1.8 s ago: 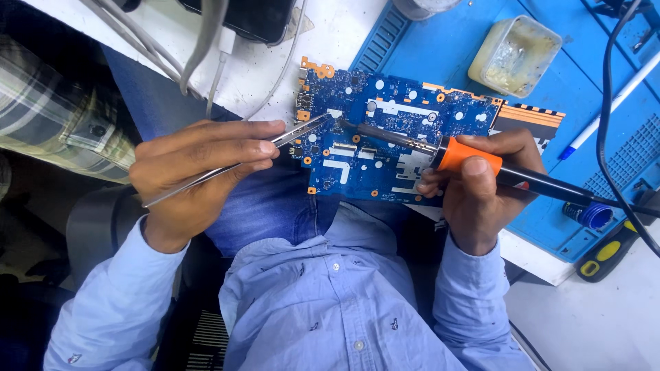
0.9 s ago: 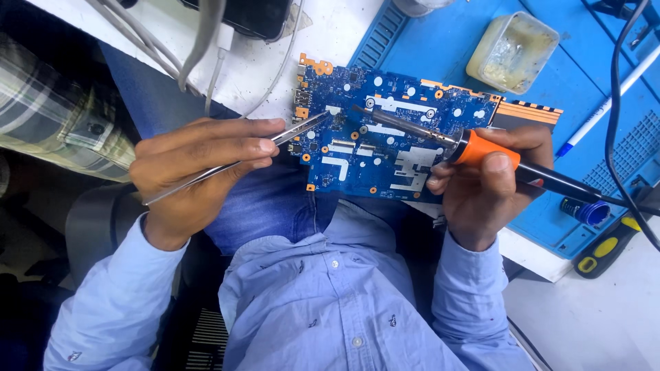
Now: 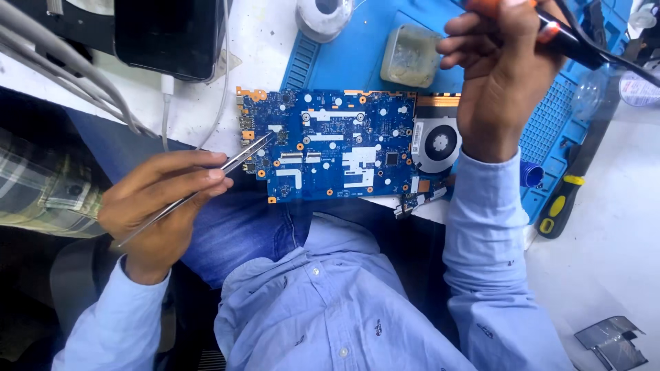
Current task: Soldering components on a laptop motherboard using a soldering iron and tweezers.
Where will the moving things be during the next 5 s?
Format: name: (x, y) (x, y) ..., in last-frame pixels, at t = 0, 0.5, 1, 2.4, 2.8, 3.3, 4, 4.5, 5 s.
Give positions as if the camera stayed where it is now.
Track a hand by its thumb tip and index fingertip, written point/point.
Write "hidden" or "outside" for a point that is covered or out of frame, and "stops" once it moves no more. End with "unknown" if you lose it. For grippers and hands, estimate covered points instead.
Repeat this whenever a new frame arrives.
orange and black soldering iron: (497, 6) (538, 8) (528, 12) (542, 14) (538, 20) (532, 30) (478, 88) (436, 134) (403, 127)
metal tweezers: (196, 191) (197, 190) (199, 190) (197, 191) (197, 191) (216, 183) (235, 146) (199, 175) (215, 170)
left hand: (227, 186)/(216, 168) (228, 185)/(217, 167) (228, 184)/(219, 168) (229, 184)/(220, 169) (226, 183)/(217, 167) (237, 170)/(224, 149) (278, 144)/(273, 133) (207, 181)/(219, 175) (230, 187)/(238, 175)
right hand: (532, 2)/(501, 4) outside/(474, 0) outside (599, 15)/(538, 30) (593, 15)/(533, 40) (576, 27)/(534, 48) (531, 97)/(498, 91) (438, 145)/(427, 121) (392, 130)/(392, 120)

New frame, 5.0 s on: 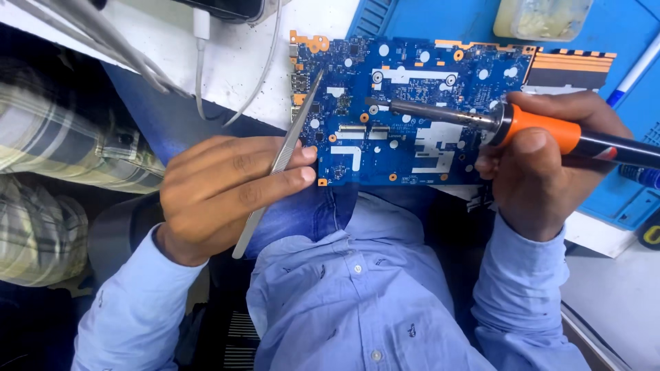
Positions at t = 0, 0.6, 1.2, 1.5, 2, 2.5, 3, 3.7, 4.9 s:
orange and black soldering iron: (540, 131) (506, 138) (504, 138) (499, 136) (498, 136) (501, 137) (503, 136) (501, 138) (497, 138)
right hand: (528, 136)/(517, 115) (497, 134)/(496, 119) (486, 138)/(494, 110) (483, 136)/(491, 114) (482, 137)/(488, 115) (480, 137)/(487, 115) (487, 131)/(489, 115) (483, 137)/(489, 115) (474, 140)/(487, 113)

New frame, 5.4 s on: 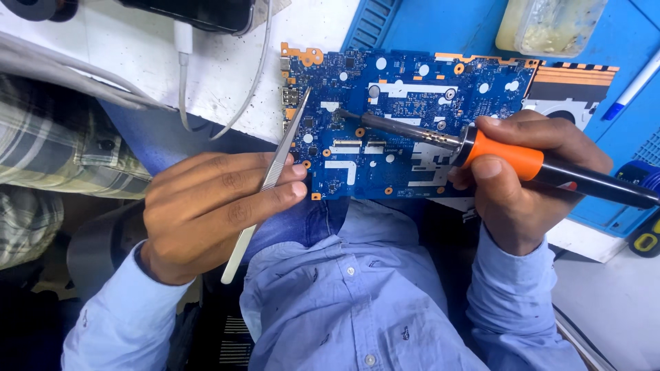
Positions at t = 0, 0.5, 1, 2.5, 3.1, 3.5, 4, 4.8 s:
orange and black soldering iron: (505, 155) (503, 155) (505, 157) (504, 157) (547, 156) (574, 151) (605, 147) (621, 151)
metal tweezers: (269, 183) (267, 184) (269, 184) (270, 184) (267, 183) (255, 187) (294, 293) outside
left hand: (284, 201)/(300, 185) (285, 202)/(300, 186) (290, 199)/(304, 185) (283, 200)/(301, 186) (285, 199)/(298, 186) (276, 205)/(293, 194) (327, 271)/(332, 248) outside
right hand: (483, 156)/(490, 130) (484, 156)/(492, 129) (485, 154)/(496, 122) (480, 157)/(489, 131) (536, 163)/(528, 132) (607, 154)/(558, 137) (637, 156)/(591, 123) (648, 165)/(597, 117)

